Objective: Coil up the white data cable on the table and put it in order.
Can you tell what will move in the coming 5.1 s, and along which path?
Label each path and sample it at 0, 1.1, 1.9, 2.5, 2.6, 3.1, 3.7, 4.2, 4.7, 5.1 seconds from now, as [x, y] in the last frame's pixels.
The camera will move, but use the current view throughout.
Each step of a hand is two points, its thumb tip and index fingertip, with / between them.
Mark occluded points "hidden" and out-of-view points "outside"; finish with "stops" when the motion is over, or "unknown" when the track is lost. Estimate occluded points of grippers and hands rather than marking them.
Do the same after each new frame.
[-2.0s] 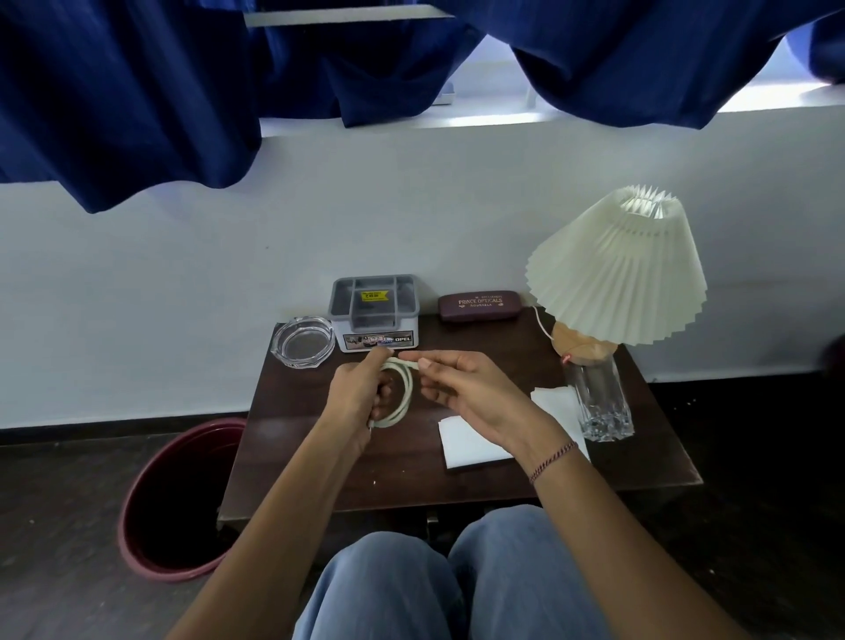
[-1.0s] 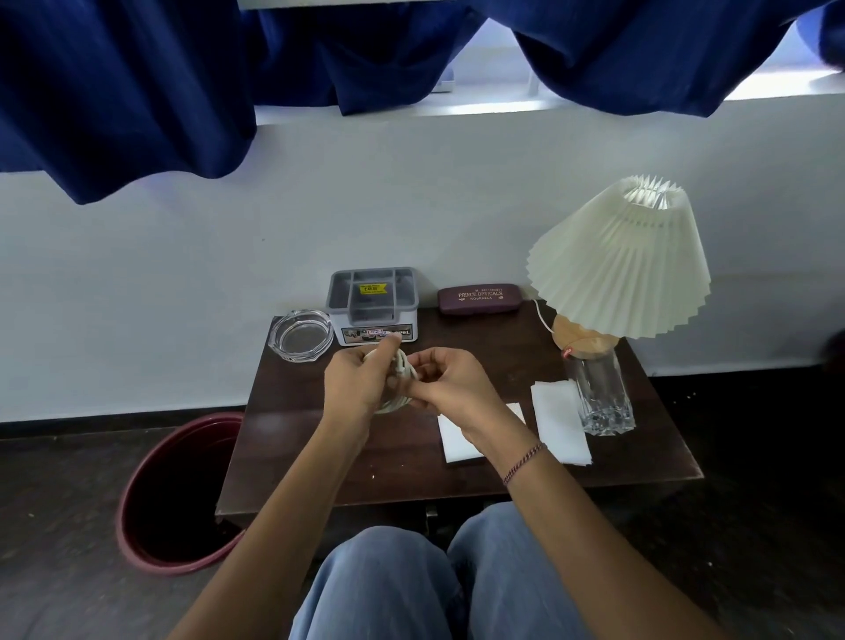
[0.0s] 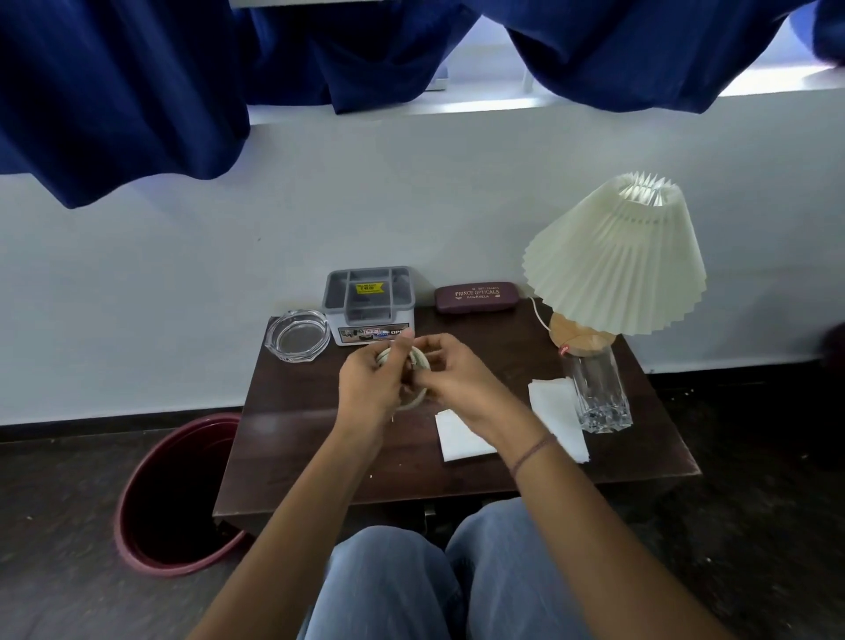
white data cable: [412, 373] [402, 364] [418, 398] [400, 390] [398, 395] [400, 408] [403, 408] [401, 406] [394, 400] [405, 403]
left hand: [405, 328]/[420, 357] [391, 326]/[403, 350] [417, 383]/[408, 405] [394, 355]/[393, 389] [404, 350]/[397, 388] [414, 374]/[415, 390] [405, 386]/[419, 385] [393, 383]/[408, 381] [402, 355]/[388, 386] [409, 354]/[400, 397]
right hand: [403, 373]/[402, 349] [415, 343]/[404, 348] [417, 382]/[436, 368] [419, 352]/[415, 340] [416, 364]/[404, 352] [412, 395]/[400, 388] [405, 385]/[393, 391] [405, 377]/[413, 384] [412, 397]/[394, 383] [409, 394]/[404, 377]

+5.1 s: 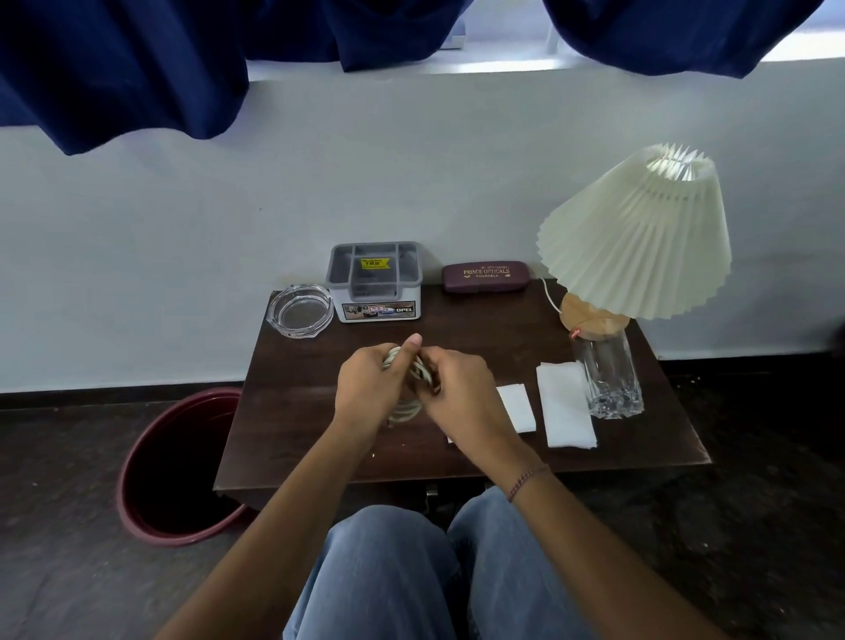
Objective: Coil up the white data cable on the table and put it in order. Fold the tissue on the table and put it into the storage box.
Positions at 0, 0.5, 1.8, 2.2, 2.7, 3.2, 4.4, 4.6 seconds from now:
white data cable: [411, 383] [416, 379] [421, 378] [427, 350] [474, 326] [473, 312] [459, 307] [459, 307]
white folded tissue: [507, 410] [507, 410] [507, 410] [507, 410] [507, 410] [507, 410] [500, 377] [490, 385]
left hand: [416, 332]/[406, 376] [420, 352]/[420, 354] [403, 349]/[422, 347] [410, 343]/[414, 330] [461, 321]/[459, 323] [456, 315]/[457, 311] [480, 398]/[477, 380] [469, 393]/[465, 392]
right hand: [415, 373]/[410, 355] [419, 357]/[406, 355] [447, 341]/[445, 317] [453, 353]/[453, 353] [485, 312]/[497, 315] [485, 300]/[493, 299] [500, 364]/[493, 359] [492, 362]/[489, 357]

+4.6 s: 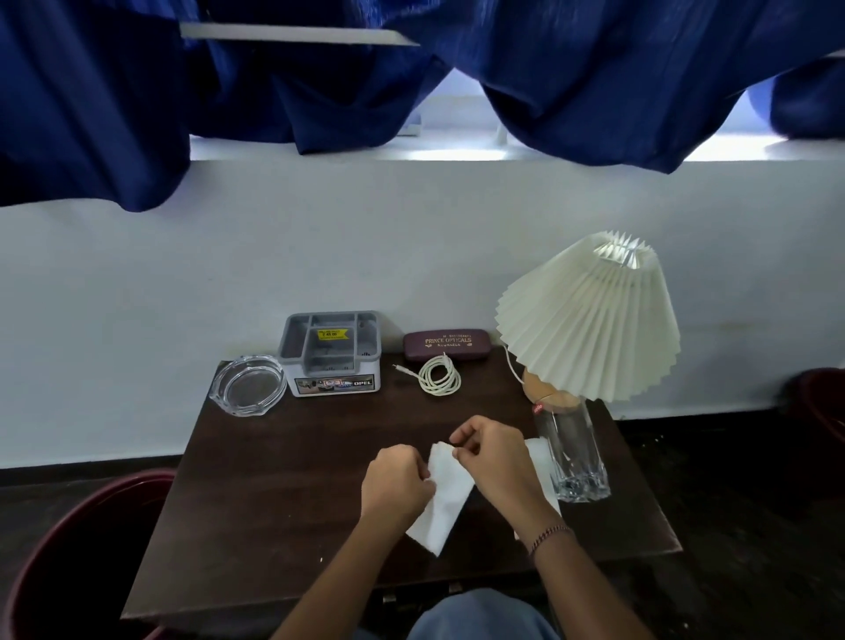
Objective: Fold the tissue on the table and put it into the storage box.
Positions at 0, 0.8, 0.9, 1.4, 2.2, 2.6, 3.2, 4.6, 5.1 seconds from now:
white folded tissue: [444, 497] [373, 306] [379, 307] [367, 329] stops
white folded tissue: [541, 472] [541, 472] [541, 472] [541, 472] [539, 458] [483, 488] [437, 468] [282, 334] [283, 327]
left hand: [430, 478]/[426, 477] [335, 279]/[374, 302] [334, 277]/[372, 301] [336, 286]/[366, 306] [474, 446]/[483, 459] [458, 459]/[461, 462] [447, 455]/[434, 459] [279, 307]/[286, 306] [479, 443]/[490, 443]
right hand: [454, 446]/[450, 439] [392, 264]/[368, 300] [397, 264]/[369, 300] [384, 275]/[373, 314] [505, 463]/[499, 453] [507, 461]/[494, 440] [450, 456]/[455, 444] [328, 282]/[320, 312] [515, 445]/[502, 472]

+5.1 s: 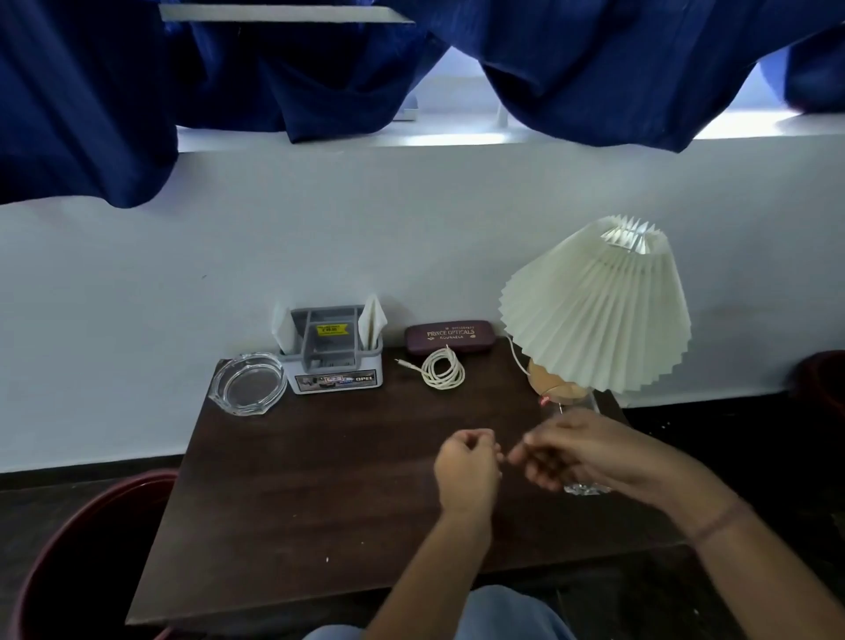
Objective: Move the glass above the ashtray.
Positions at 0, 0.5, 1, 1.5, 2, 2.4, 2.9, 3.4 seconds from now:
clear drinking glass: [578, 442] [578, 442] [574, 441] [453, 427] [320, 409] [235, 390] [217, 352] [230, 361]
left hand: [485, 437]/[496, 437] [536, 437]/[556, 447] [549, 435]/[563, 447] [431, 416]/[442, 442] [290, 406]/[299, 405] [182, 357]/[217, 387] [182, 322]/[199, 337] [201, 332]/[212, 346]
right hand: [522, 439]/[510, 468] [621, 427]/[613, 437] [588, 428]/[581, 439] [458, 421]/[455, 417] [281, 413]/[324, 392] [242, 329]/[262, 371] [222, 336]/[229, 353] [253, 345]/[245, 358]

